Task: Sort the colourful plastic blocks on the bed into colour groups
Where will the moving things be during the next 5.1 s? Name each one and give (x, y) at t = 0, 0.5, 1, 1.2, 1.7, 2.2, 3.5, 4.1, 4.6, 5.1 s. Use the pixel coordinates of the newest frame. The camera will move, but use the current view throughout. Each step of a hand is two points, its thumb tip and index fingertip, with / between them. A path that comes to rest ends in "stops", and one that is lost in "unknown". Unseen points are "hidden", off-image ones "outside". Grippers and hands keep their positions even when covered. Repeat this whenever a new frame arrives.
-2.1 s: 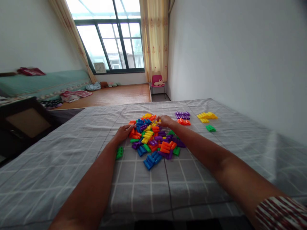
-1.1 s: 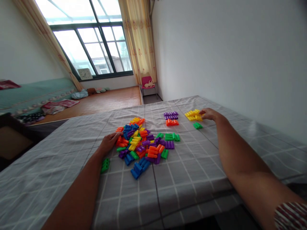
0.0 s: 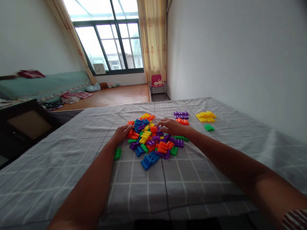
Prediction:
yellow block: (147, 134) (154, 124) (203, 118) (218, 116) (216, 118) hidden hidden hidden hidden (217, 119)
yellow block: hidden (144, 129) (144, 129) (144, 129) (144, 129) (144, 129) (207, 104) (217, 116) (214, 117) (214, 117)
right hand: (160, 130)/(157, 128) (155, 128)/(152, 122) unknown

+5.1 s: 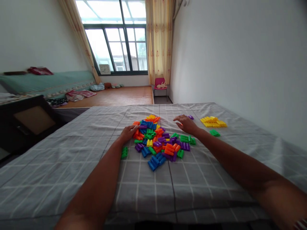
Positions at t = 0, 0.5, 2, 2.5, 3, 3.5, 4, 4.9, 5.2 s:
orange block: (156, 119) (158, 120) (195, 123) (198, 125) (197, 126) stops
orange block: (159, 132) (159, 132) (159, 132) (159, 132) (159, 132) (164, 127) (192, 123) stops
pile of colourful blocks: (158, 141) (158, 141) (158, 141) (158, 141) (158, 141) (158, 141) (158, 141) (158, 141) (148, 142)
right hand: (178, 123)/(173, 121) (159, 122)/(158, 120) (197, 124)/(198, 122) (198, 129)/(194, 124) (184, 125)/(181, 122) (167, 130)/(164, 125) (192, 127)/(189, 122) (186, 153)/(176, 135) (163, 145)/(156, 132)

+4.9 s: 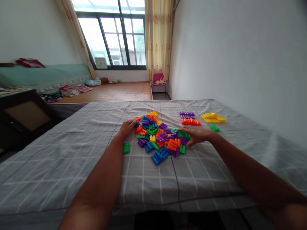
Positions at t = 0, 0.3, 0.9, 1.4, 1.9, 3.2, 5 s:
pile of colourful blocks: (160, 137) (150, 137) (148, 137) stops
yellow block: hidden hidden hidden hidden (154, 127) (161, 133) hidden
purple block: (177, 153) (177, 153) (168, 149) (177, 150) stops
left hand: (137, 121)/(139, 123) (136, 120)/(138, 122) (131, 116)/(133, 114) (131, 119)/(134, 119) (129, 120)/(130, 120) (129, 122)/(130, 122) (128, 123)/(129, 122)
right hand: (188, 148)/(178, 131) (165, 140)/(158, 128) (170, 147)/(163, 138) (157, 133)/(157, 133) (153, 126)/(154, 125) (161, 135)/(161, 132) unknown

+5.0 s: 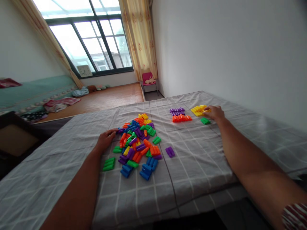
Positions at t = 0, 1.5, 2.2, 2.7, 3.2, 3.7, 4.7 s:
green block: (152, 132) (205, 114) (204, 119) stops
purple block: (139, 134) (139, 134) (139, 134) (139, 134) (142, 135) (182, 104) (182, 112)

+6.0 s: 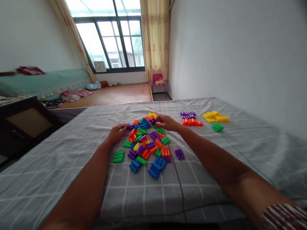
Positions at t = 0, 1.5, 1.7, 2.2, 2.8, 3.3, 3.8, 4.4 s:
purple block: (153, 121) hidden (197, 117) stops
purple block: (162, 125) (162, 125) (162, 125) (162, 125) (162, 125) (162, 125) (169, 130) (187, 111)

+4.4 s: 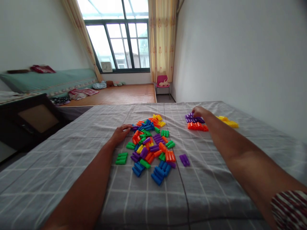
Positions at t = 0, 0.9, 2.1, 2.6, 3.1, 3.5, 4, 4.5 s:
purple block: (158, 139) (157, 139) (191, 116) (197, 118) stops
purple block: hidden hidden (160, 142) (160, 142) (164, 140) (163, 141) (162, 135) (205, 113)
right hand: (193, 118)/(193, 116) (161, 136)/(154, 135) (190, 118)/(192, 118) (165, 134)/(160, 133) (166, 140)/(162, 138) (169, 133)/(167, 132) (166, 135)/(163, 133) (206, 113)/(208, 113)

